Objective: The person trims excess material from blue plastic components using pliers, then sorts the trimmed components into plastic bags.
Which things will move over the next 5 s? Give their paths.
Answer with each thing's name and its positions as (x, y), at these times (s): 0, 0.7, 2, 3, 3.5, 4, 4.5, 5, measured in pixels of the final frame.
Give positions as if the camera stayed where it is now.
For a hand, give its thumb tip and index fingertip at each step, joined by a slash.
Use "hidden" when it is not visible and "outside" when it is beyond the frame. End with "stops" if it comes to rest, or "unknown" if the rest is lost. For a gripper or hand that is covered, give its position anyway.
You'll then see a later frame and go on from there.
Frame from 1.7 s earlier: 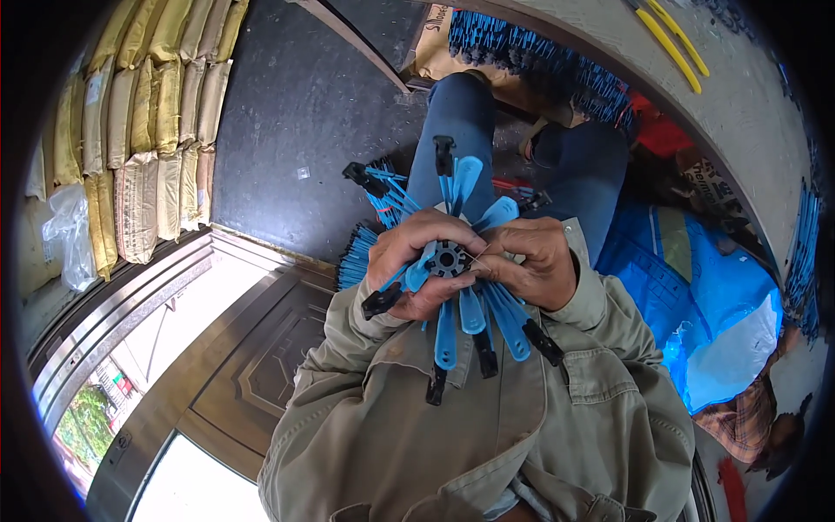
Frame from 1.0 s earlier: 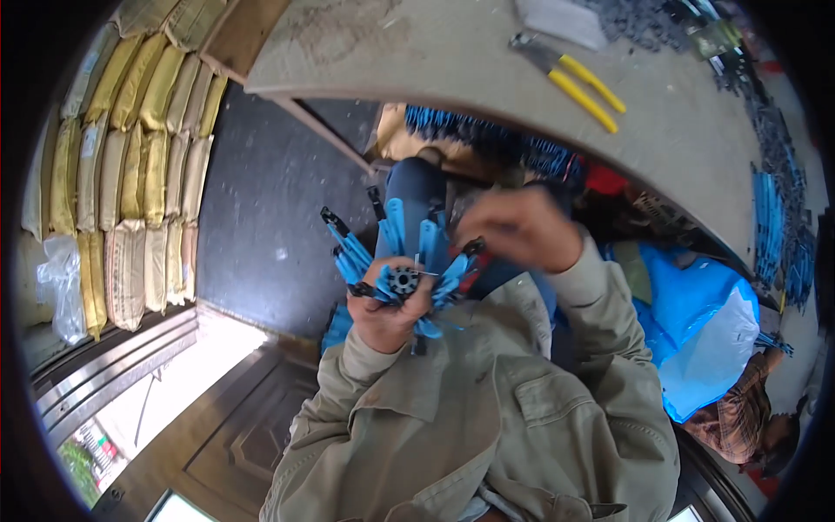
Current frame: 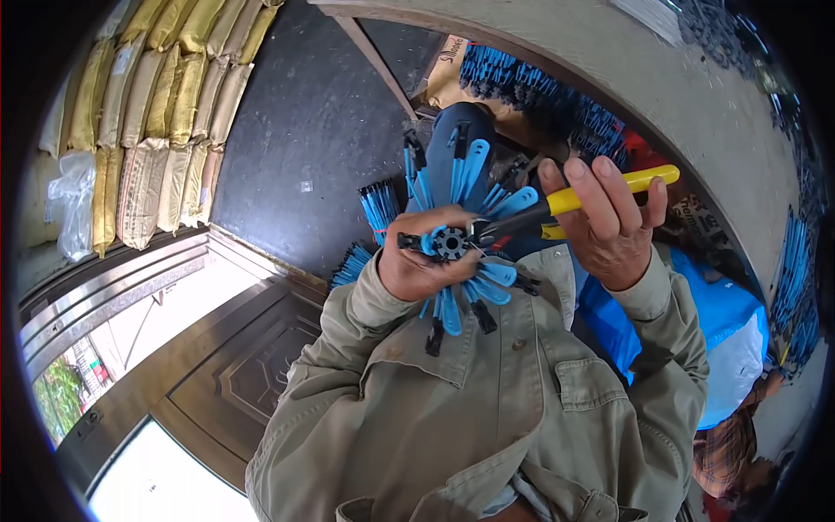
blue umbrella rib assembly: (453, 241) (453, 260) (449, 264) (444, 247) (455, 250) (464, 254) (463, 218) (350, 4)
yellow-handled pliers: (564, 213) (542, 263) (531, 272) (520, 237) (526, 236) (547, 249) (543, 223) (688, 95)
left hand: (473, 258)/(480, 225) (478, 294)/(495, 237) (478, 320)/(491, 243) (485, 279)/(473, 222) (489, 282)/(477, 222) (478, 305)/(483, 248) (484, 268)/(480, 218) outside
right hand: (561, 189)/(550, 173) (575, 306)/(560, 271) (556, 308)/(547, 264) (541, 261)/(535, 229) (553, 253)/(561, 229) (584, 282)/(585, 249) (575, 260)/(579, 230) (673, 116)/(698, 118)

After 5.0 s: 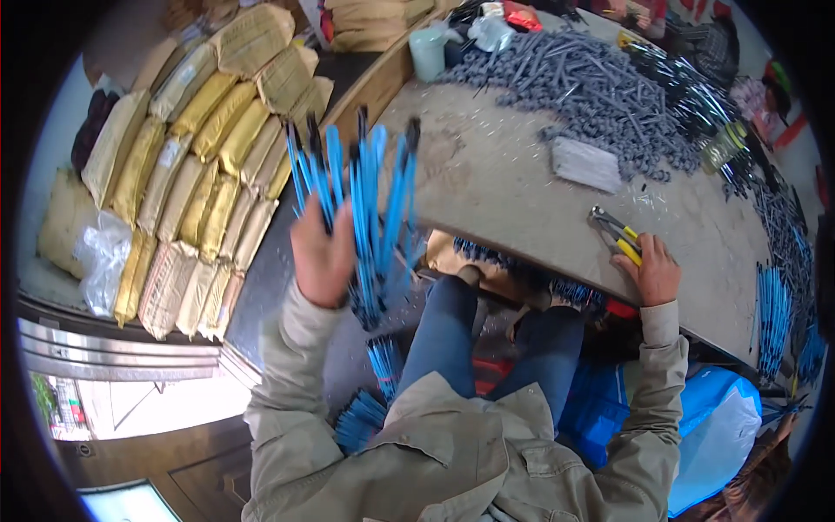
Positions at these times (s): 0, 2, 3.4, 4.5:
blue umbrella rib assembly: (363, 209) (394, 71) stops
yellow-handled pliers: (621, 238) (613, 226) (639, 266) (619, 282)
right hand: (617, 255)/(640, 246) (634, 233)/(639, 231) (636, 276)/(647, 266) (617, 292)/(628, 282)

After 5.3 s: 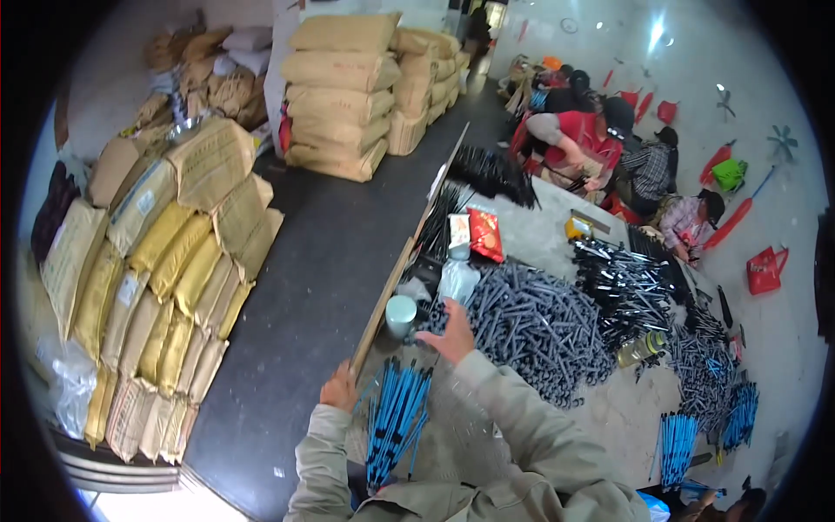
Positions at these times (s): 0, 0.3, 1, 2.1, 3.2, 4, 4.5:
pale green flask: (401, 321) (397, 308) (422, 333) (417, 420) (308, 492) (305, 503) (312, 495)
pale green flask lid: (401, 309) (396, 302) (425, 326) (435, 429) (289, 520) outside (252, 506)
left hand: (352, 372)/(349, 360) (348, 366)/(344, 355) (403, 378)/(353, 338) (434, 420)/(408, 392) (346, 481)/(289, 465) (340, 499)/(291, 475) (357, 510)/(296, 465)
right hand: (421, 336)/(446, 303) (389, 322)/(415, 284) (412, 344)/(434, 300) (407, 439)/(406, 412) (332, 507)/(275, 512) (322, 507)/outside (306, 475)/(255, 474)

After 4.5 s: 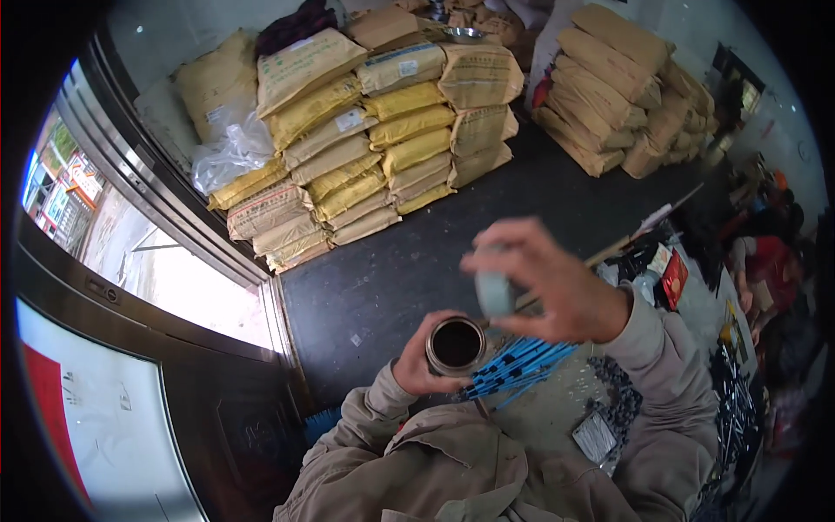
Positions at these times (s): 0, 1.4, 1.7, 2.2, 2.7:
pale green flask: (454, 347) (455, 453) (416, 477) (376, 470) (373, 485)
pale green flask lid: (493, 284) (512, 272) (514, 273) (518, 263) (514, 274)
left hand: (470, 389)/(466, 315) (481, 497)/(483, 451) (444, 505)/(443, 460) (415, 484)/(409, 439) outside/(417, 493)
right hand: (506, 315)/(489, 275) (505, 283)/(517, 255) stops

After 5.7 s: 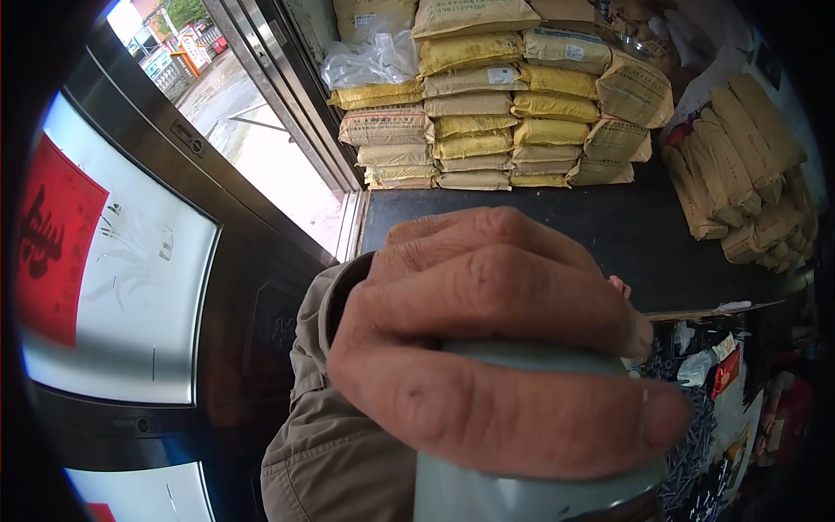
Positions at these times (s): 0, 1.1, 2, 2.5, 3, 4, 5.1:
pale green flask: hidden (590, 436) (542, 424) (578, 360) (585, 434) (605, 453) (661, 335)
pale green flask lid: hidden (607, 284) (634, 303) (662, 324) (640, 449) (650, 459) (675, 336)
right hand: (592, 300)/(612, 277) (591, 296)/(612, 273) (592, 299)/(612, 276) (661, 344)/(683, 291) (583, 483)/(632, 427) (598, 493)/(651, 446) (623, 377)/(642, 368)

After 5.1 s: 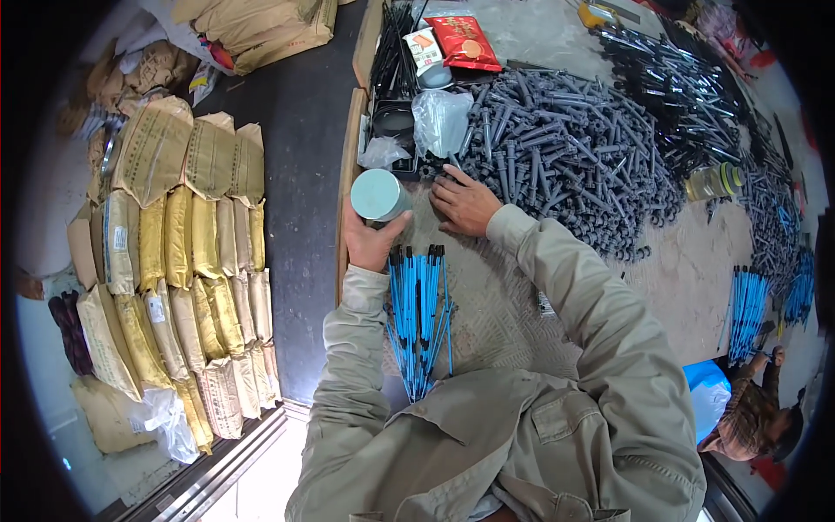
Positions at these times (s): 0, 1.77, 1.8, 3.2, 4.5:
left hand: (408, 217)/(373, 189) (485, 412)/(498, 389) (484, 414)/(497, 392) (485, 369)/(459, 343) (341, 323)/(336, 320)
right hand: (445, 228)/(436, 200) (539, 395)/(541, 395) (538, 395)/(540, 396) (532, 358)/(549, 339) (562, 364)/(574, 353)

